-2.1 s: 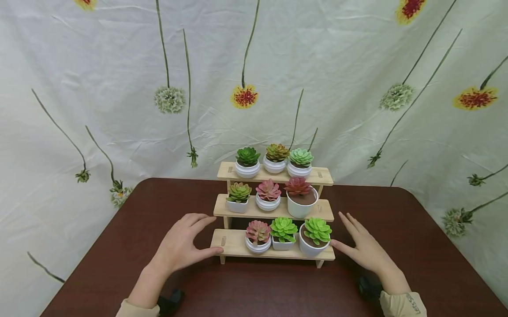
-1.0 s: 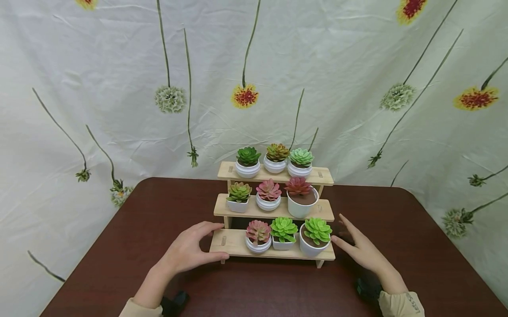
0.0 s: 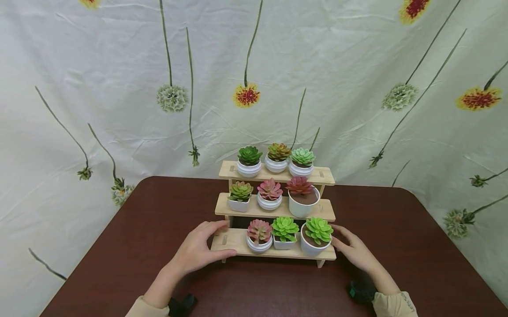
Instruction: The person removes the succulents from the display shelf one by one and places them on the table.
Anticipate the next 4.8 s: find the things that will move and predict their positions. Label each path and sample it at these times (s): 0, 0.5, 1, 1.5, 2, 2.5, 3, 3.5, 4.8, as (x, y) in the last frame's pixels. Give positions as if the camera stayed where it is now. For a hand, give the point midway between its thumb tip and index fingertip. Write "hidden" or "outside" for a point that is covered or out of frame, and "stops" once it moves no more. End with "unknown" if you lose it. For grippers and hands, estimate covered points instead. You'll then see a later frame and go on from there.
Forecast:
pink succulent in round white pot: (260, 236) (260, 236) (260, 236) (260, 236) (260, 236) (260, 236) (259, 236) (254, 235) (221, 215)
left hand: (223, 236) (228, 235) (232, 233) (238, 233) (244, 235) (250, 237) (250, 238) (244, 236) (212, 218)

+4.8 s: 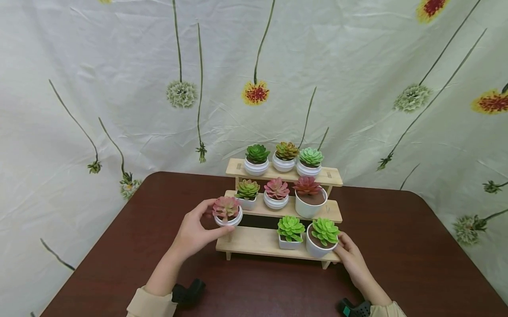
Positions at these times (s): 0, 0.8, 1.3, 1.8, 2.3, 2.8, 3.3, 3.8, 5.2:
pink succulent in round white pot: (227, 212) (206, 203) (202, 205) (204, 209) (206, 212) stops
left hand: (218, 215) (197, 207) (193, 208) (195, 212) (196, 215) (192, 216) (194, 218) (195, 219) (195, 203)

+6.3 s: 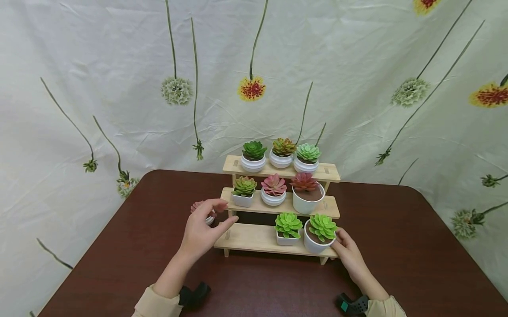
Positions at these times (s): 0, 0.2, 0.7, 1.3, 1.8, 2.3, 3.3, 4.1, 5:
left hand: (222, 213) (229, 216) (241, 223) (253, 230) (260, 234) (268, 234) (276, 227) (278, 228) (278, 233)

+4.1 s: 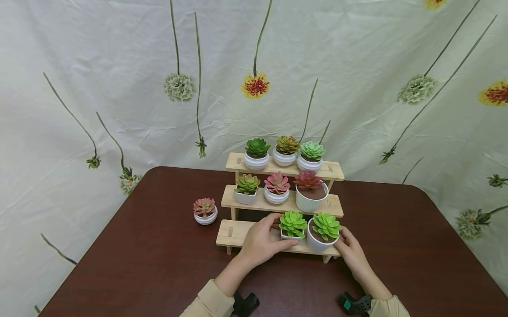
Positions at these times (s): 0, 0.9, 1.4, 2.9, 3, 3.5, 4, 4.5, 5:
bright green succulent in square white pot: (292, 227) (293, 230) (287, 227) (262, 211) (260, 211) (250, 208) (244, 208) (237, 207) (226, 203)
left hand: (281, 226) (281, 232) (274, 229) (250, 213) (249, 212) (239, 209) (233, 209) (227, 208) (214, 204)

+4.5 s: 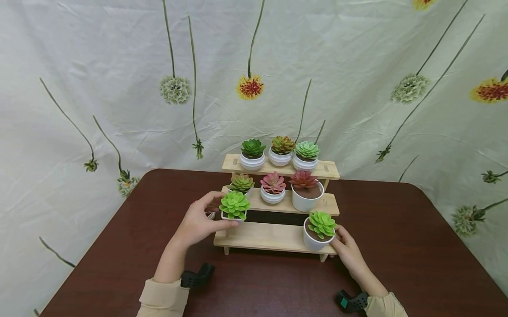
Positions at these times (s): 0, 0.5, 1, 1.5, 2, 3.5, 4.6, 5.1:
bright green succulent in square white pot: (234, 208) (223, 204) (200, 192) (189, 191) (182, 193) (186, 200) stops
left hand: (224, 208) (211, 205) (190, 194) (180, 192) (171, 194) (170, 204) (165, 186) (194, 184)

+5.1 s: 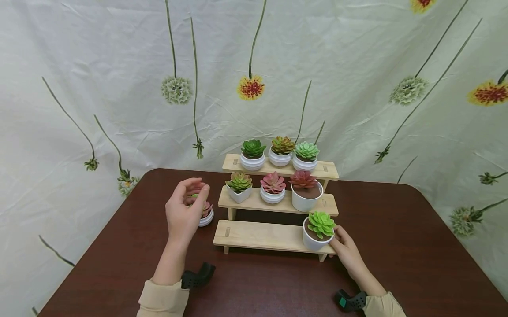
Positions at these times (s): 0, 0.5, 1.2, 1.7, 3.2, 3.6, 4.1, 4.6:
left hand: (195, 183) (208, 186) (236, 196) (251, 204) (283, 230) (289, 229) (297, 228) (306, 228)

